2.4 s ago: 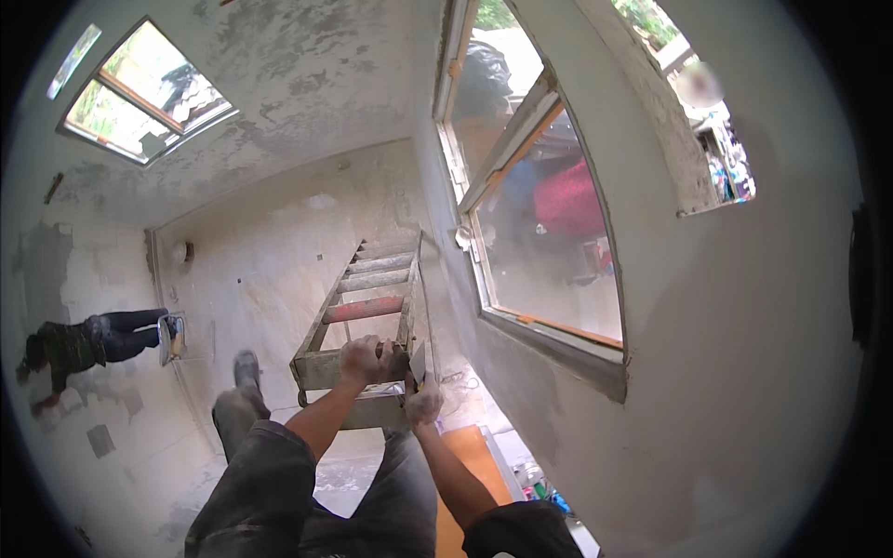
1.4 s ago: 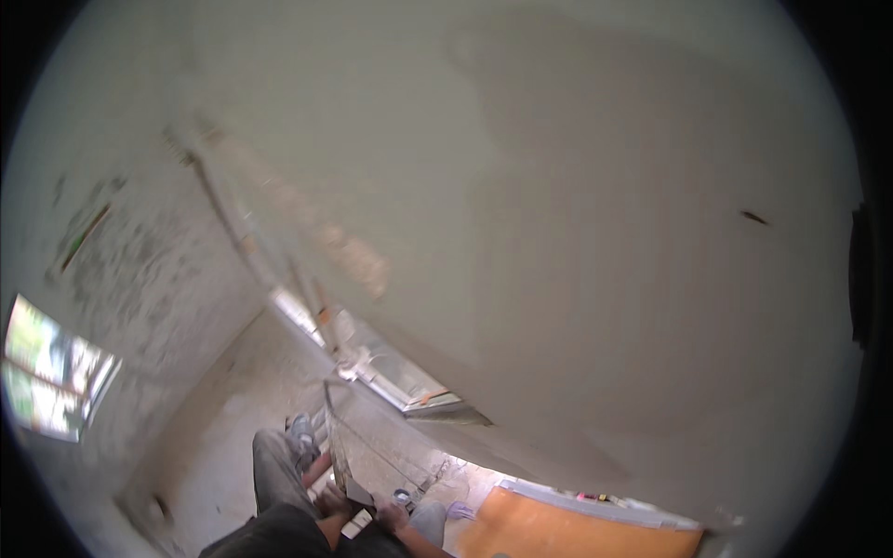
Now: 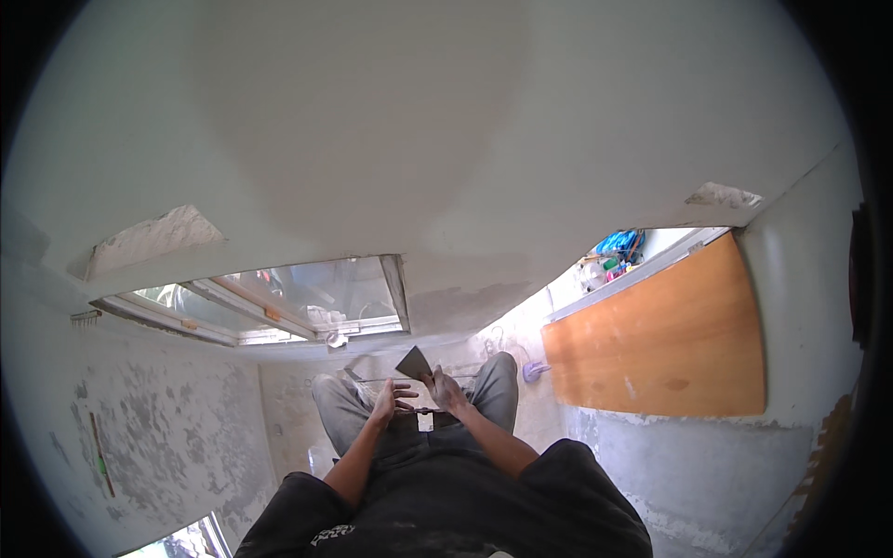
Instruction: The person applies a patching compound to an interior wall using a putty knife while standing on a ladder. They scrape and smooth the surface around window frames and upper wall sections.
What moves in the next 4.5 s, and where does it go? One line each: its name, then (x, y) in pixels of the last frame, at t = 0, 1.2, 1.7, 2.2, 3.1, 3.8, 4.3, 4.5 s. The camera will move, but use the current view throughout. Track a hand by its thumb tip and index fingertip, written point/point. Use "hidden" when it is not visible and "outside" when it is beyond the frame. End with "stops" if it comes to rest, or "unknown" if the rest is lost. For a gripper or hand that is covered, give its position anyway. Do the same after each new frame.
metal putty knife: (420, 371) (431, 315) (429, 310) (425, 315) (436, 299) (434, 311) (452, 308) (464, 305)
left hand: (389, 379)/(411, 387) (416, 394)/(410, 400) (415, 394)/(408, 396) (415, 393)/(410, 396) (414, 396)/(406, 401) (419, 331)/(404, 329) (429, 335)/(421, 336) (439, 335)/(436, 338)
right hand: (423, 376)/(434, 376) (433, 318)/(424, 333) (432, 311)/(425, 318) (428, 316)/(419, 326) (441, 298)/(426, 310) (441, 311)/(426, 326) (461, 310)/(442, 329) (467, 312)/(443, 323)

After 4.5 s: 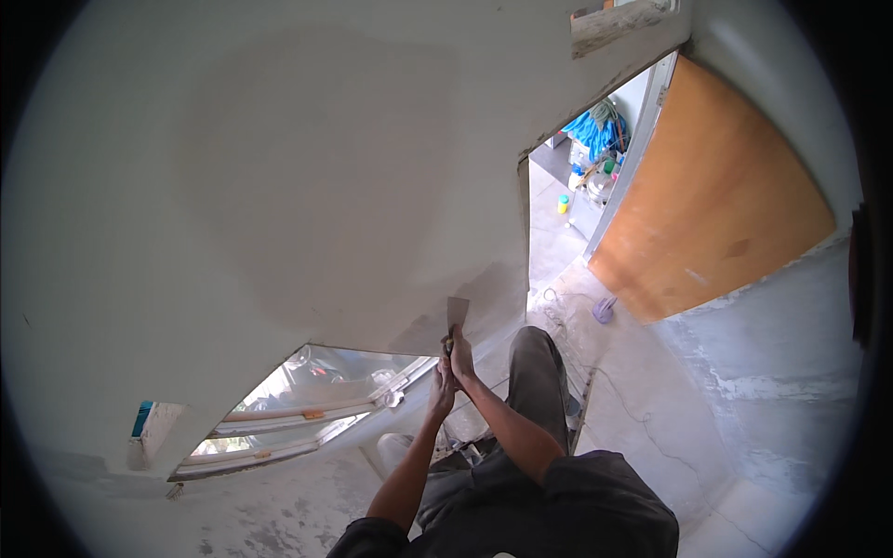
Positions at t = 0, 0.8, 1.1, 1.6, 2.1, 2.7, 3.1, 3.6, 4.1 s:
metal putty knife: (455, 319) (397, 367) (380, 337) (385, 326) (393, 320) (396, 330) (397, 328) (400, 329) (390, 316)
left hand: (446, 362)/(451, 362) (422, 389)/(424, 386) (405, 361)/(404, 356) (405, 345)/(403, 340) (416, 339)/(408, 334) (424, 350)/(415, 345) (422, 349)/(411, 341) (426, 351)/(415, 344) (410, 337)/(398, 327)
right hand: (461, 325)/(447, 347) (403, 387)/(407, 387) (387, 348)/(383, 361) (388, 330)/(381, 354) (393, 321)/(386, 346) (401, 329)/(397, 354) (399, 328)/(397, 352) (403, 328)/(398, 353) (391, 315)/(386, 340)

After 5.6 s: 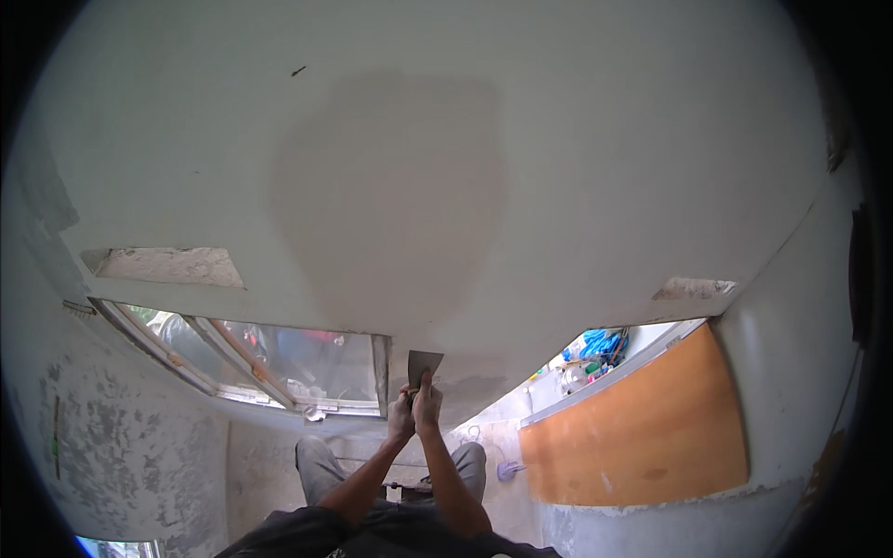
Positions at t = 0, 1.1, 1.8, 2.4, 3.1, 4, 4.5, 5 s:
metal putty knife: (420, 371) (420, 337) (428, 357) (420, 378) (409, 390) (394, 394) (386, 392) (384, 402)
left hand: (423, 400)/(414, 386) (425, 367)/(415, 353) (426, 384)/(420, 374) (426, 410)/(421, 401) (407, 415)/(402, 411) (389, 413)/(386, 407) (381, 415)/(378, 411) (376, 422)/(373, 421)
right hand: (429, 372)/(406, 387) (431, 339)/(406, 356) (437, 356)/(412, 371) (428, 380)/(406, 395) (415, 390)/(393, 405) (406, 392)/(380, 402) (400, 392)/(373, 402) (397, 403)/(368, 408)

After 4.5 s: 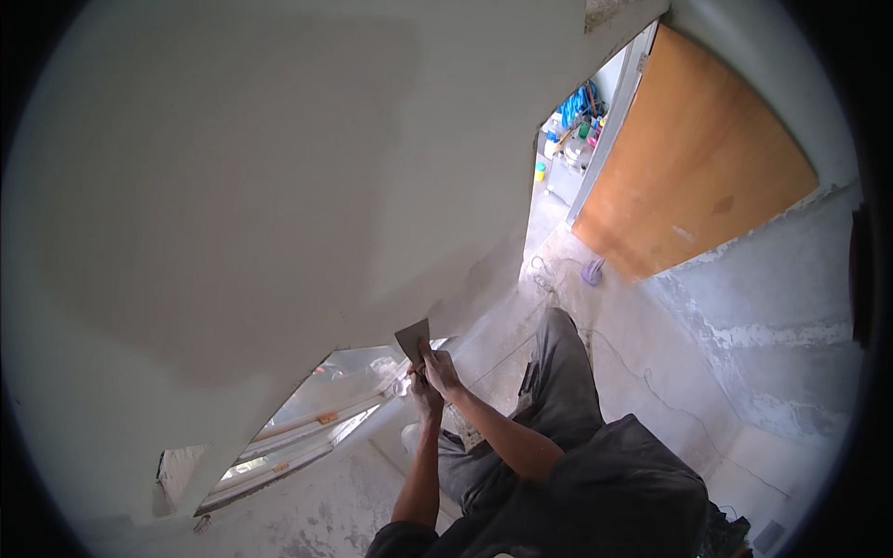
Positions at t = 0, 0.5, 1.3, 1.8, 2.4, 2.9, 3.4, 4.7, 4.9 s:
metal putty knife: (416, 349) (426, 353) (403, 363) (417, 350) (424, 335) (423, 335) (430, 333) (404, 334) (419, 319)
left hand: (432, 369)/(428, 365) (436, 375)/(434, 375) (400, 377)/(397, 374) (425, 374)/(423, 370) (430, 386)/(415, 371) (277, 281)/(272, 273) (292, 287)/(277, 268) (264, 279)/(258, 272) (269, 284)/(266, 281)
right hand: (424, 342)/(413, 370) (435, 347)/(418, 371) (402, 379)/(393, 391) (429, 351)/(411, 372) (420, 360)/(422, 345) (420, 352)/(419, 350) (425, 353)/(429, 345) (404, 356)/(406, 349) (419, 339)/(424, 330)

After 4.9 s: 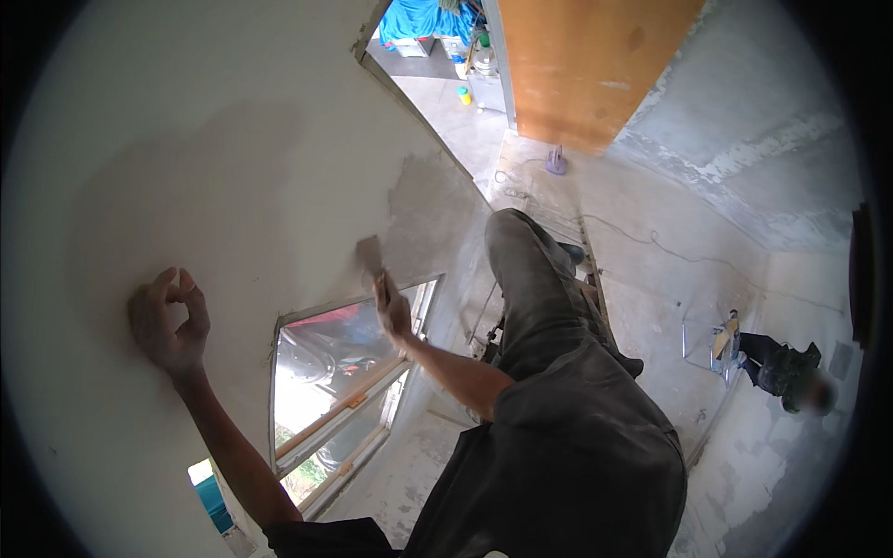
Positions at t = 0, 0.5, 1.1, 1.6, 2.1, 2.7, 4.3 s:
metal putty knife: (374, 265) (382, 233) (375, 282) (380, 272) (380, 272) (383, 261) (388, 261)
left hand: (182, 272)/(173, 268) (184, 269)/(176, 271) (187, 268)/(180, 269) (185, 272)/(177, 274) (187, 270)/(181, 273) (185, 271)/(182, 277) (241, 266)/(238, 276)
right hand: (380, 283)/(386, 274) (386, 255)/(389, 249) (384, 302)/(391, 285) (387, 292)/(391, 277) (387, 294)/(392, 283) (389, 279)/(392, 277) (394, 275)/(395, 274)

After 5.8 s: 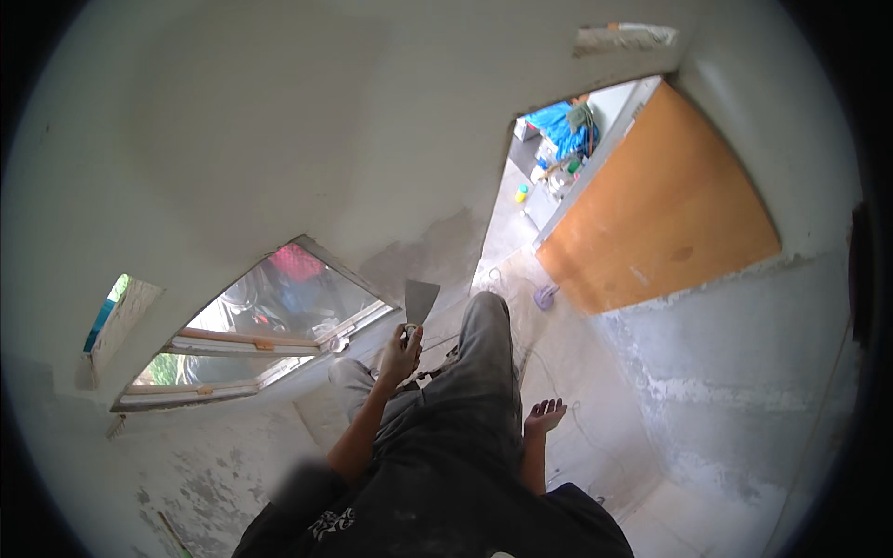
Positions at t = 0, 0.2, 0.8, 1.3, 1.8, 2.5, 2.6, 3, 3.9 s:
metal putty knife: (417, 310) (407, 307) (393, 312) (409, 291) (444, 262) (423, 254) (427, 253) (418, 248) (435, 229)
left hand: (421, 330)/(420, 336) (412, 327)/(411, 333) (400, 331)/(399, 336) (419, 309)/(421, 310) (425, 324)/(426, 319) (384, 312)/(397, 313) (380, 317)/(391, 319) (368, 315)/(374, 314) (370, 304)/(376, 308)
right hand: (569, 407)/(562, 401) (569, 400)/(562, 398) (579, 367)/(570, 363) (438, 309)/(431, 315) (437, 280)/(438, 283) (414, 275)/(425, 264) (419, 274)/(429, 263) (412, 267)/(422, 258) (421, 254)/(434, 244)

